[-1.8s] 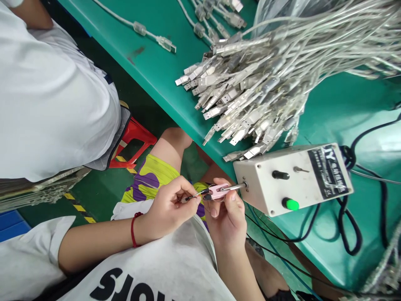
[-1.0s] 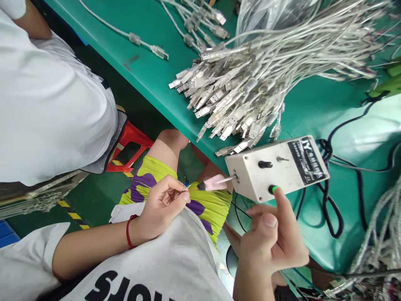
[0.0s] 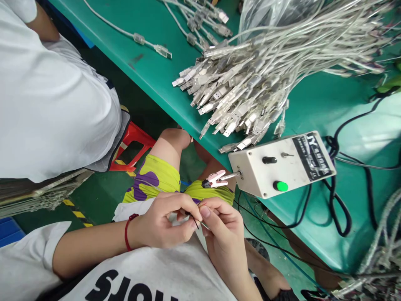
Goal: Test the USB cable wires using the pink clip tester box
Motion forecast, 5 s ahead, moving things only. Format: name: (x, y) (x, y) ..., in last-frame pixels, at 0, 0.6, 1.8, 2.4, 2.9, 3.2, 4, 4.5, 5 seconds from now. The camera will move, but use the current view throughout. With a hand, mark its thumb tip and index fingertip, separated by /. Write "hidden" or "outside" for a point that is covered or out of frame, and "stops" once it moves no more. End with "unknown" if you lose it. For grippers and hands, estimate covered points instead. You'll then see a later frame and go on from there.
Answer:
cable with exposed colored wires: (195, 219) (187, 195) (188, 186) (192, 209) (192, 209) (191, 206) (189, 185) (189, 185) (192, 198)
left hand: (194, 219)/(199, 224) (192, 196)/(191, 199) (197, 185)/(192, 188) (193, 212)/(197, 212) (195, 212)/(196, 213) (194, 210)/(196, 211) (197, 188)/(194, 187) (195, 188)/(192, 188) (188, 208)/(199, 209)
right hand: (200, 204)/(197, 210) (228, 175)/(210, 165) (271, 198)/(277, 179) (200, 206)/(195, 205) (198, 201)/(197, 203) (209, 188)/(199, 199) (221, 173)/(211, 169) (278, 201)/(278, 186) (213, 219)/(208, 203)

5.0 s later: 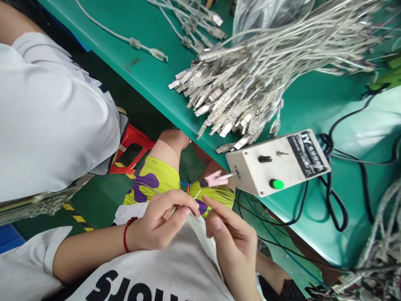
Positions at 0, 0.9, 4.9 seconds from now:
cable with exposed colored wires: (191, 199) (214, 244) hidden
left hand: (187, 209)/(198, 209) (210, 249)/(216, 253) (267, 245)/(310, 248)
right hand: (212, 219)/(207, 203) (217, 230)/(206, 256) unknown

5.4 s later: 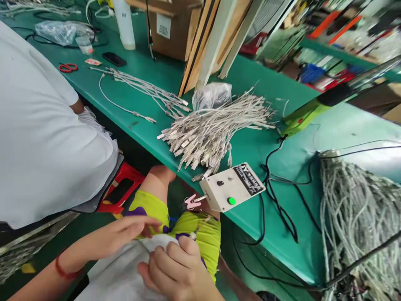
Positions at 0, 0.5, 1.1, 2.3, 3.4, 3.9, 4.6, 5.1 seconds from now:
cable with exposed colored wires: (194, 236) (172, 210) (180, 222) (179, 219) (168, 209) (173, 207) (173, 208) (169, 210)
left hand: (146, 226)/(159, 225) (174, 210)/(172, 222) (182, 224)/(177, 231) (180, 215)/(178, 225) (175, 209)/(171, 211) (180, 207)/(174, 211) (177, 209)/(173, 212) (171, 212)/(168, 215)
right hand: (141, 260)/(147, 271) (172, 233)/(167, 237) (198, 215)/(183, 223) (180, 221)/(181, 223) (199, 197)/(189, 195) (199, 197)/(191, 197) unknown

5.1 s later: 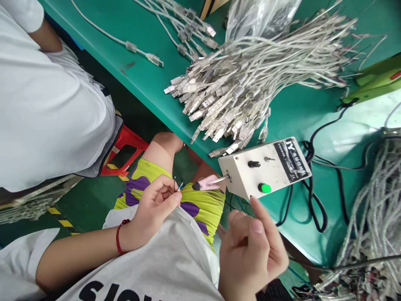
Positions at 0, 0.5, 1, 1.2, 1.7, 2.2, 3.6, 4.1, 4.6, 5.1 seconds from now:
cable with exposed colored wires: (177, 188) (181, 209) (181, 211) (183, 209) (176, 199) (184, 186) (175, 197) (186, 219) (182, 210) (177, 191)
left hand: (180, 192)/(176, 194) (185, 211)/(179, 213) (187, 216)/(182, 218) (188, 213)/(183, 214) (182, 199)/(179, 200) (191, 187)/(185, 192) (180, 199)/(176, 201) (191, 223)/(185, 222) (190, 213)/(184, 213) (184, 193)/(182, 190)
right hand: (248, 208)/(243, 196) (190, 205)/(186, 207) (187, 199)/(187, 204) (188, 197)/(187, 201) (216, 182)/(199, 171) (218, 175)/(202, 170) unknown

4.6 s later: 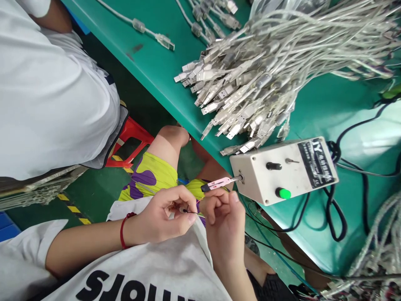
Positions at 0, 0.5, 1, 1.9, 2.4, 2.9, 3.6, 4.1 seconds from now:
cable with exposed colored wires: (189, 212) (185, 191) (184, 192) (194, 187) (193, 189) (189, 205) (201, 221) (197, 213)
left hand: (198, 215)/(191, 215) (193, 194)/(190, 191) (196, 191)/(187, 195) (205, 189)/(195, 191) (201, 191)/(189, 195) (195, 207)/(187, 208) (201, 226)/(202, 230) (200, 219)/(198, 221)
right hand: (230, 186)/(207, 198) (231, 177)/(208, 179) (231, 178)/(208, 171) (229, 179)/(207, 172) (295, 216)/(277, 188) unknown

